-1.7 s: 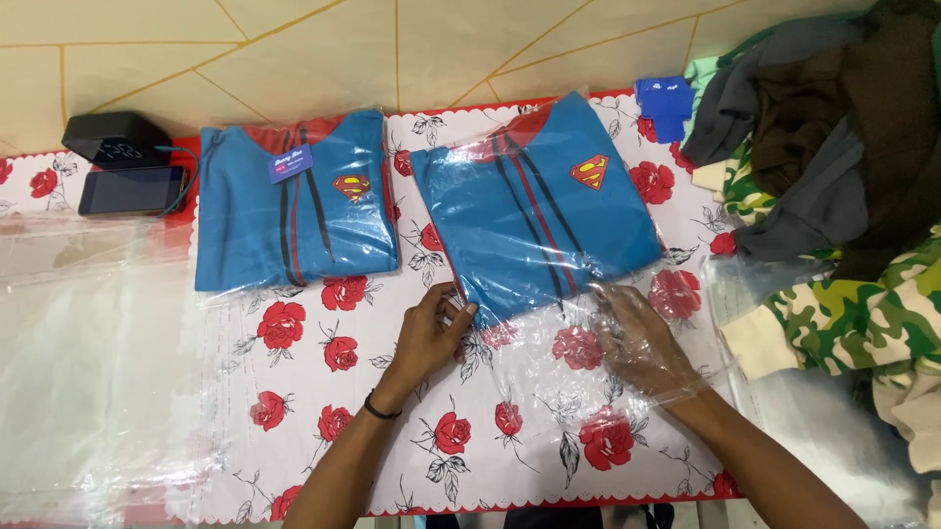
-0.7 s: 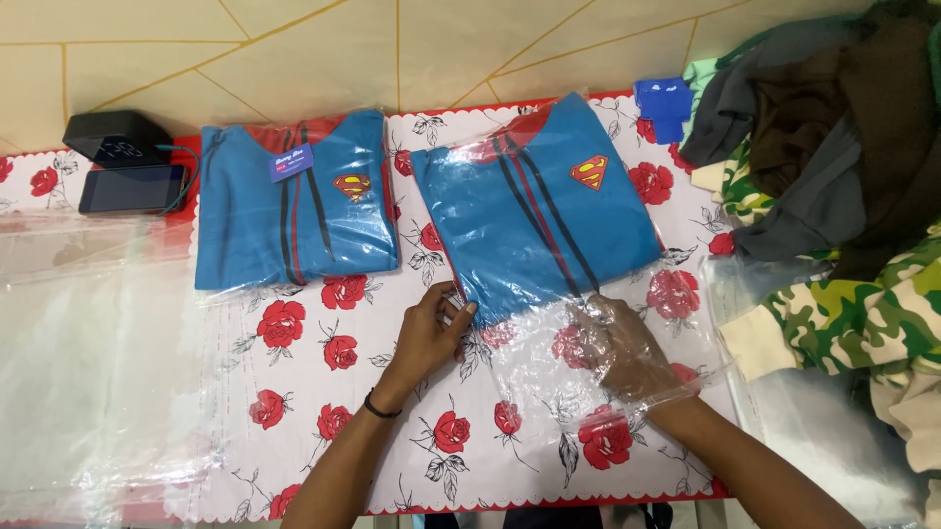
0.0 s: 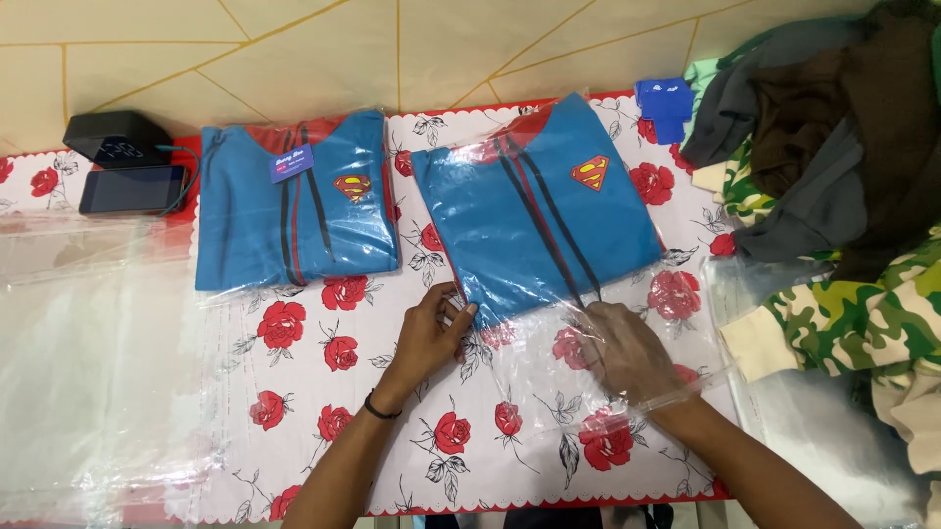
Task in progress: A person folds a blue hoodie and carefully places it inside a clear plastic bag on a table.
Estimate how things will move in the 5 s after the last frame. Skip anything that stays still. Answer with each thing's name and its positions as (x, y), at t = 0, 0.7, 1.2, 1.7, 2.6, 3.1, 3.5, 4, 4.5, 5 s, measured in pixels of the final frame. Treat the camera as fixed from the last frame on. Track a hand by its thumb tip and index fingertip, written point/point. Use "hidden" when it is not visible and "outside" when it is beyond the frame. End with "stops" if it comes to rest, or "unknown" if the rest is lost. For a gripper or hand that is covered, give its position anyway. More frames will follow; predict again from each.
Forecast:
right hand: (576, 345)/(585, 335) (586, 329)/(580, 291) (591, 341)/(581, 301) (597, 338)/(586, 310) (575, 356)/(563, 327) (619, 397)/(603, 337) (712, 432)/(677, 423) (678, 177)/(698, 128) (660, 146)/(670, 99) (652, 148)/(658, 125)

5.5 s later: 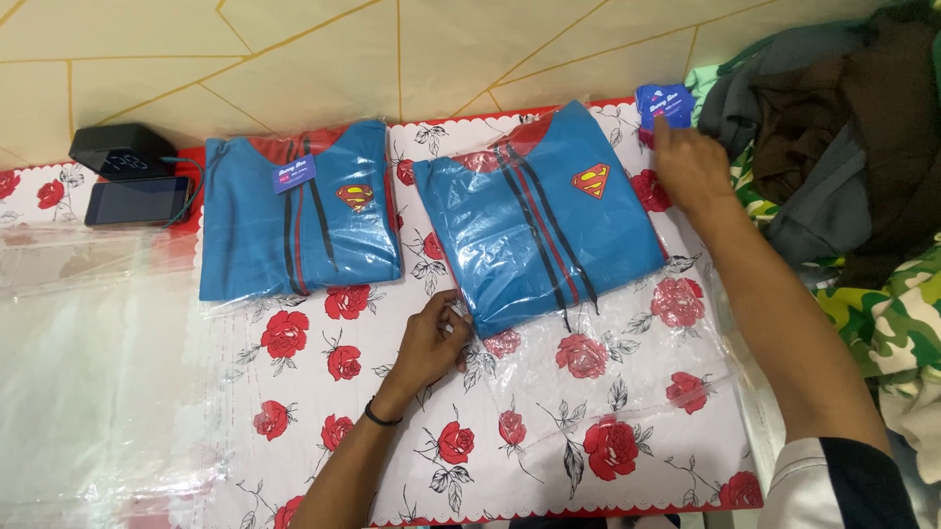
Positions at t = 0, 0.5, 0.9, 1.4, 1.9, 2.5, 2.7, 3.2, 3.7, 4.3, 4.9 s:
blue brand tag card: (654, 138) (663, 197) (691, 347) (639, 367) (586, 347) (553, 275) (563, 259) (560, 260) (546, 229) (535, 209) (533, 204)
right hand: (666, 143)/(663, 124) (685, 204)/(671, 185) (716, 349)/(693, 341) (676, 434)/(654, 373) (612, 394)/(615, 345) (572, 332)/(558, 283) (571, 333)/(570, 273) (555, 341)/(553, 285) (534, 303)/(540, 246) (523, 283)/(530, 226) (515, 283)/(528, 223)

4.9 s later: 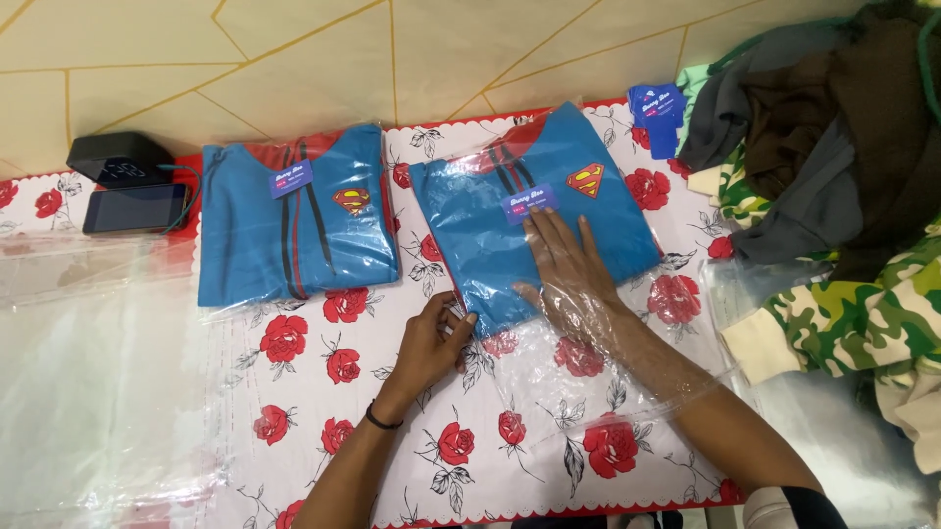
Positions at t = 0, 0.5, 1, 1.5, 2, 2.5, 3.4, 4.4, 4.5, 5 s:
blue brand tag card: (529, 204) (518, 186) (517, 180) stops
left hand: (470, 317)/(460, 298) (470, 318)/(461, 298) (468, 317)/(459, 297) (470, 318)/(461, 298) (470, 318)/(460, 299) (469, 318)/(459, 299) (462, 321)/(465, 304) (479, 317)/(458, 329) (485, 328)/(462, 332) (466, 323)/(455, 319)
right hand: (513, 283)/(525, 222) (501, 269)/(514, 203) (509, 246)/(507, 198) (531, 231)/(504, 205) (497, 270)/(516, 205) (524, 317)/(533, 248) (644, 407)/(612, 355) (699, 290)/(693, 272) (673, 271)/(676, 244) (633, 268)/(646, 244)

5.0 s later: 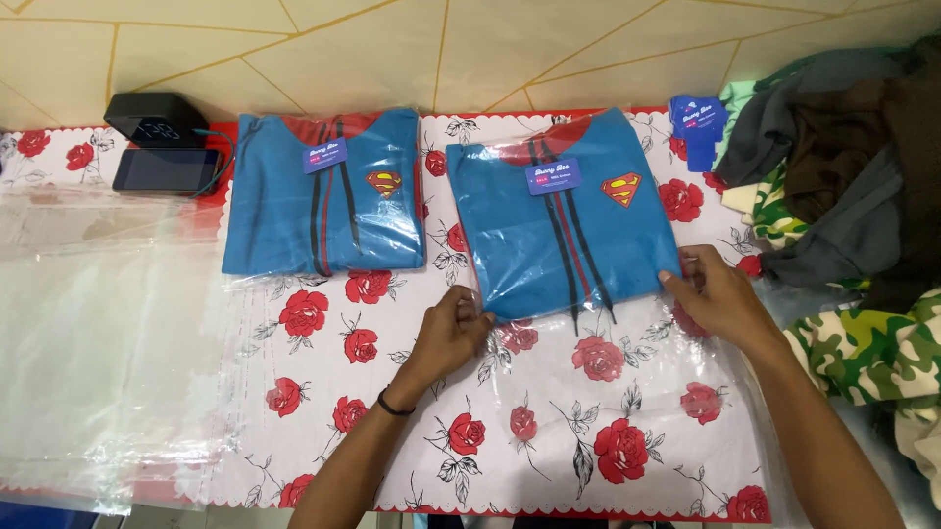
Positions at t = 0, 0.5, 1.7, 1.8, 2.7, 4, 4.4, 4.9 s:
folded blue Superman hoodie: (562, 220) (560, 212) (566, 221) (567, 220) (546, 264) stops
clear plastic bag: (575, 275) (563, 264) (566, 227) (567, 225) (546, 265) stops
blue brand tag card: (553, 176) (555, 168) (549, 176) (549, 177) (545, 219) stops
left hand: (491, 316)/(480, 311) (482, 304)/(450, 245) (459, 306)/(454, 243) (450, 292)/(454, 246) (427, 343)/(432, 319) (532, 311)/(519, 255) (534, 211)/(520, 171) (534, 184)/(506, 165)
right hand: (664, 277)/(678, 255) (654, 301)/(671, 232) (679, 281)/(681, 226) (682, 276)/(683, 230) (668, 343)/(648, 325) (557, 307)/(574, 246) (576, 187)/(605, 162) (562, 175)/(602, 160)

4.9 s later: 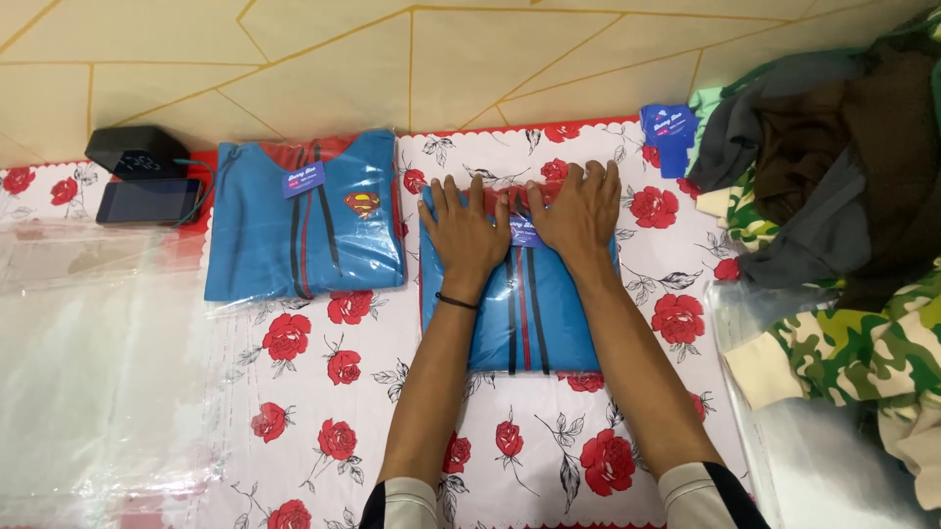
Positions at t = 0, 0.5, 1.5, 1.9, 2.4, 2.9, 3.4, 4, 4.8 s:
left hand: (505, 198)/(478, 179) (505, 205)/(481, 185) (506, 205)/(480, 184) (504, 206)/(479, 186) (506, 205)/(478, 187) (493, 203)/(475, 184) (494, 209)/(474, 185) (486, 202)/(491, 185) (492, 314)/(493, 273)
right hand: (533, 187)/(572, 171) (532, 193)/(571, 174) (537, 195)/(570, 163) (523, 221)/(552, 184) (522, 220)/(551, 189) (539, 207)/(555, 186) (537, 215)/(553, 187) (543, 224)/(568, 181) (544, 337)/(549, 277)

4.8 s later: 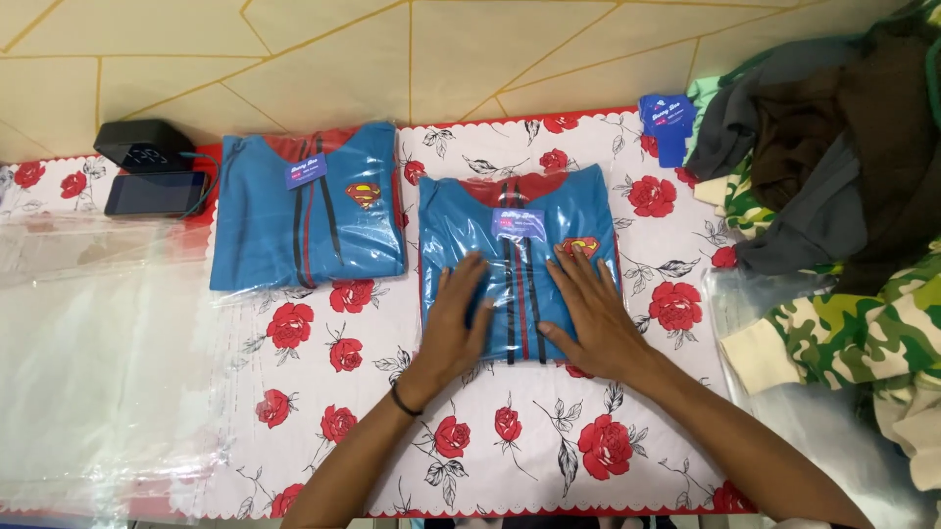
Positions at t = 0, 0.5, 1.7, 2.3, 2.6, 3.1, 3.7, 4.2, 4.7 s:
folded blue Superman hoodie: (519, 267) (519, 268) (344, 192) (300, 207) (292, 208) (292, 206) stops
clear plastic bag: (519, 267) (519, 268) (344, 192) (300, 207) (292, 208) (292, 206) stops
blue brand tag card: (518, 223) (518, 223) (344, 136) (294, 160) (286, 160) stops
left hand: (490, 301)/(490, 261) (432, 297)/(412, 312) (232, 247)/(210, 247) (206, 240)/(199, 240) (198, 243)/(191, 244) (204, 243)/(195, 246) (210, 240)/(183, 217) (254, 229)/(234, 209) (243, 234)/(213, 210)
right hand: (541, 324)/(546, 265) (602, 283)/(633, 292) (453, 197)/(465, 157) (357, 238)/(376, 179) (358, 267)/(375, 204) (363, 263)/(375, 205) (368, 289)/(358, 223) (375, 280)/(359, 235) (381, 300)/(354, 255)

